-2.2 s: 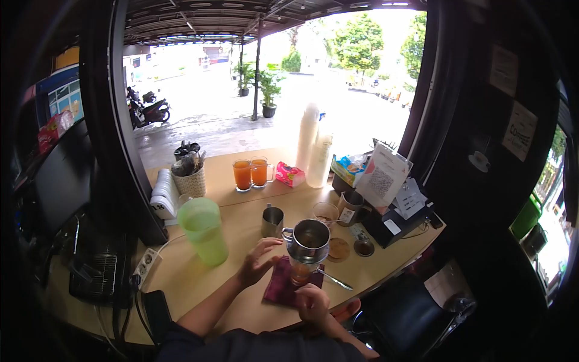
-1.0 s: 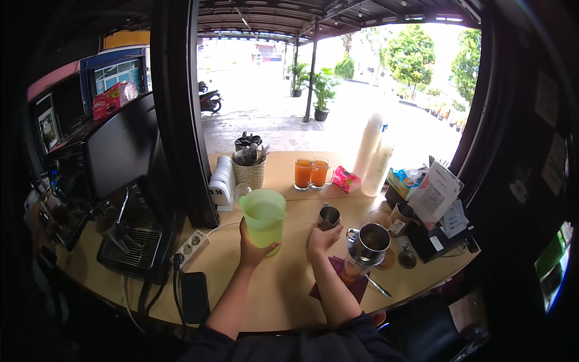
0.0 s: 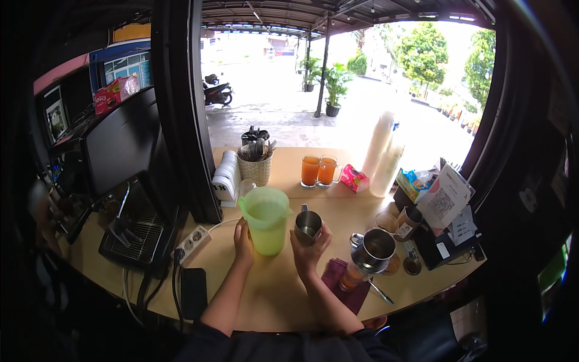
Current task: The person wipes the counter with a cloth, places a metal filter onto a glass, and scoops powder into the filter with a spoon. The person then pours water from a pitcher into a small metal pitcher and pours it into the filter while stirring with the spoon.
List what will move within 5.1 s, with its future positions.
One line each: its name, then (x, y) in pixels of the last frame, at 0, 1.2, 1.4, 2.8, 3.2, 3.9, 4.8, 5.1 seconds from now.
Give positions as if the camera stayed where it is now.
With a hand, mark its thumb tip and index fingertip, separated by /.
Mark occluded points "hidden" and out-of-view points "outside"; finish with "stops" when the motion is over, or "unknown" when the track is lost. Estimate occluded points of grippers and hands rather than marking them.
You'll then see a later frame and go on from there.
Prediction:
green plastic pitcher: (267, 220) (262, 221) (260, 220) (262, 214) (262, 213) stops
left hand: (245, 221)/(249, 216) (235, 194)/(242, 203) (233, 193)/(236, 209) (241, 183)/(236, 205) (241, 183)/(234, 204) (240, 181)/(232, 203) (238, 179)/(232, 201) (237, 180)/(234, 198)

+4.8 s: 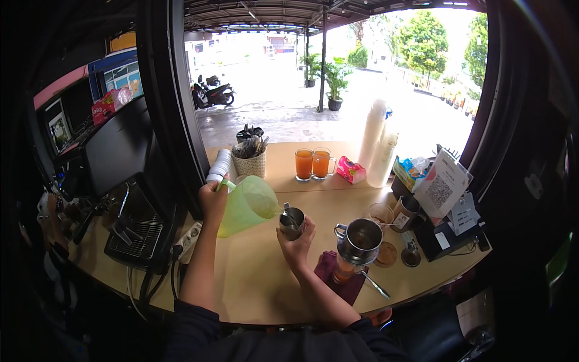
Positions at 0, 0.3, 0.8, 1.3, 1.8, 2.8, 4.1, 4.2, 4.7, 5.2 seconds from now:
green plastic pitcher: (247, 205) (247, 205) (246, 203) (246, 202) (246, 202) (247, 203) (251, 214) stops
left hand: (227, 175)/(222, 196) (225, 176)/(223, 193) (224, 173)/(221, 193) (224, 173)/(220, 192) (225, 174)/(223, 192) (225, 173)/(220, 193) (224, 196)/(230, 196) (223, 200)/(232, 199) (217, 214)/(205, 206) (281, 245)/(278, 237)

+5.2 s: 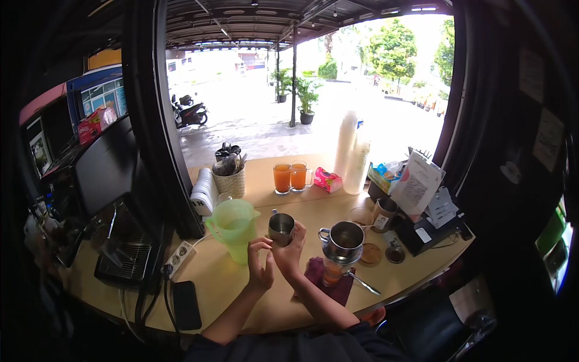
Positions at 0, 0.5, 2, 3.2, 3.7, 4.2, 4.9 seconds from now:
small metal pitcher: (281, 229) (290, 242) (284, 271) (300, 214) (313, 199) (329, 199) (336, 202)
long metal spoon: (364, 283) (364, 283) (364, 283) (387, 248) (398, 218) (377, 227) (376, 227)
left hand: (269, 254)/(266, 247) (276, 251)/(272, 237) (271, 245)/(274, 254) (283, 181)/(289, 188) (298, 168)/(301, 174) (322, 167)/(320, 177) (335, 168)/(331, 180)
right hand: (271, 237)/(294, 224) (277, 252)/(302, 236) (299, 299)/(307, 274) (398, 256)/(399, 256) (426, 217)/(420, 221) (388, 232)/(387, 225) (380, 233)/(383, 225)

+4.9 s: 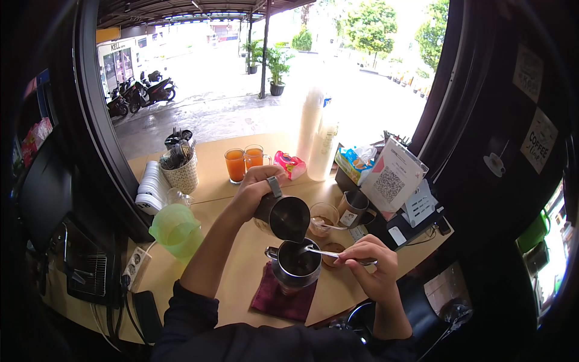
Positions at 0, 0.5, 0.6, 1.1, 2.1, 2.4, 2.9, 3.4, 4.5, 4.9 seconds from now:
long metal spoon: (335, 255) (332, 257) (332, 258) (334, 258) (327, 261) stops
left hand: (283, 171)/(278, 187) (286, 176)/(277, 191) (287, 177)/(277, 192) (281, 177)/(280, 187) (282, 179)/(277, 189) (280, 177)/(272, 188) (280, 178)/(271, 190) (282, 179)/(271, 191) (272, 180)/(265, 196) (274, 182)/(262, 198)
right hand: (341, 263)/(344, 254) (339, 264)/(341, 256) (339, 264)/(342, 257) (340, 262)/(343, 256) (333, 264)/(339, 260) stops

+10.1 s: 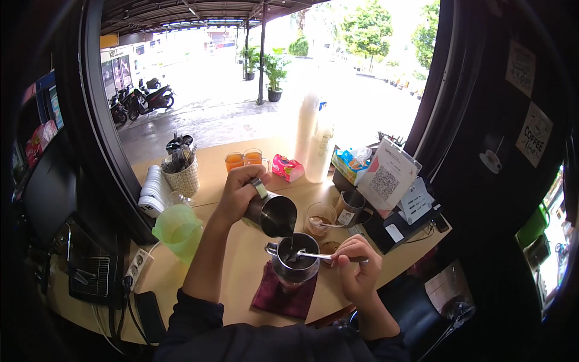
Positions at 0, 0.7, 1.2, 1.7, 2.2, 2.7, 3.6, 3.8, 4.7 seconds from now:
small metal pitcher: (271, 214) (266, 220) (269, 236) stops
long metal spoon: (327, 257) (318, 255) (310, 263) (312, 264) (312, 267) (370, 237) (325, 283) (325, 284) (328, 288)
left hand: (268, 175)/(259, 189) (251, 198)/(252, 204) (256, 216)/(254, 225) (253, 220)/(254, 228) (251, 228)/(253, 221) (246, 234)/(244, 224) stops
right hand: (330, 257)/(335, 253) (324, 259)/(330, 256) (306, 285)/(314, 276) (312, 285)/(317, 275) (316, 283)/(322, 270) (404, 243)/(392, 240) (351, 278)/(348, 282) (352, 279)/(349, 282) (344, 253)/(350, 243)

